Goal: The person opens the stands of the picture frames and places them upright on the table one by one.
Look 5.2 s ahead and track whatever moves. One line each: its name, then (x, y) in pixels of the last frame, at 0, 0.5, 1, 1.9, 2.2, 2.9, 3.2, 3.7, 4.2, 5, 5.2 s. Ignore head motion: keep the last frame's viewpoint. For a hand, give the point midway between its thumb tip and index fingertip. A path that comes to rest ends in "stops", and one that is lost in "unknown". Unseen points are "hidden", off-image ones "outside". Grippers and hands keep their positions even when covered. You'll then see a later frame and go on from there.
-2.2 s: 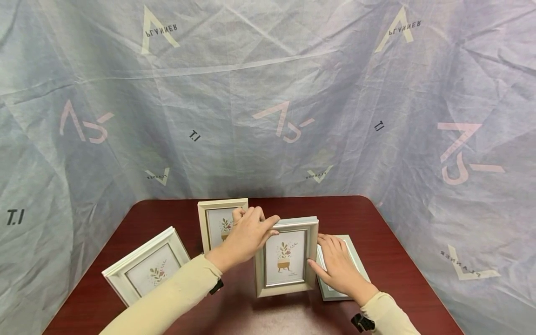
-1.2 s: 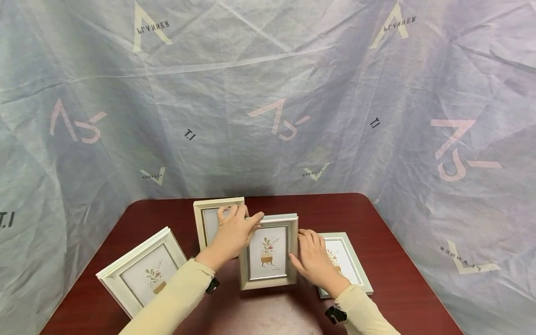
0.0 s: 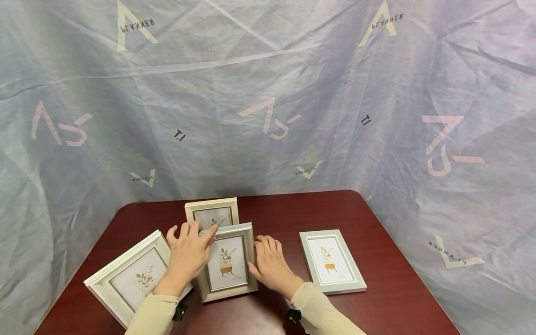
left hand: (216, 232) (210, 232) (211, 232) (255, 242) (281, 250) (304, 275) (308, 280) (308, 282) (308, 279) (306, 272) (304, 271)
right hand: (252, 255) (246, 256) (246, 257) (284, 249) (302, 244) (327, 237) (328, 236) (327, 235) (329, 235) (338, 226) (337, 223)

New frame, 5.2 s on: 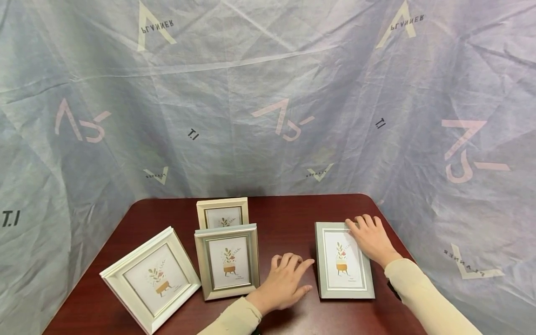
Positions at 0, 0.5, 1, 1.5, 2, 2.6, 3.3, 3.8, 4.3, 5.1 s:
pale gray picture frame: (343, 260) (337, 264) (336, 267) (336, 262) (338, 255) (346, 249) (338, 250) (330, 256) (328, 259) (324, 258)
left hand: (314, 275) (309, 264) (307, 256) (301, 242) (300, 241) (302, 245) (305, 250) (307, 252) stops
right hand: (348, 227) (351, 232) (350, 237) (349, 232) (349, 229) (349, 229) (357, 232) (359, 241) (357, 245) (354, 247)

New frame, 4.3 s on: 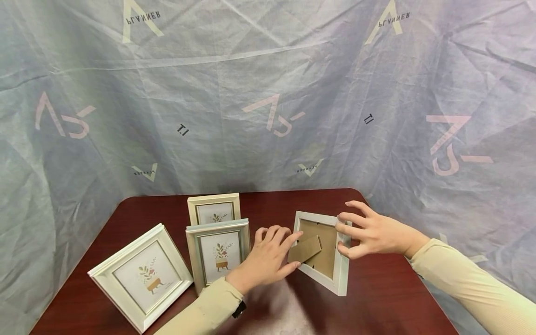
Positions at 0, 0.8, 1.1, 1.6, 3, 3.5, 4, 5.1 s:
left hand: (301, 249) (302, 248) (300, 248) (297, 247) (296, 239) (293, 235) (294, 239) (298, 240)
right hand: (347, 237) (345, 239) (345, 238) (345, 236) (347, 231) (344, 224) (341, 220) (337, 214)

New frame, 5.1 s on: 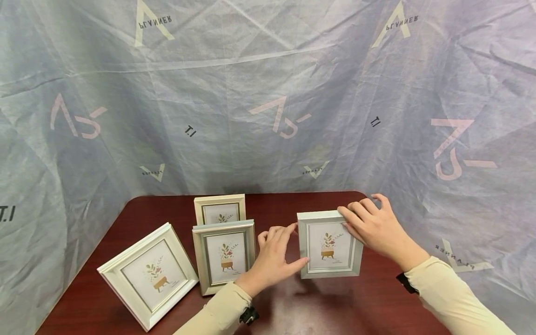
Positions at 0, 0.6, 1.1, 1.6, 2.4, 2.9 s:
pale gray picture frame: (329, 245) (321, 242) (315, 236) (312, 239) (309, 243) (309, 243)
left hand: (303, 242) (296, 233) (291, 228) (289, 230) (287, 234) (288, 236)
right hand: (343, 216) (336, 213) (327, 209) (323, 213) (321, 217) (321, 219)

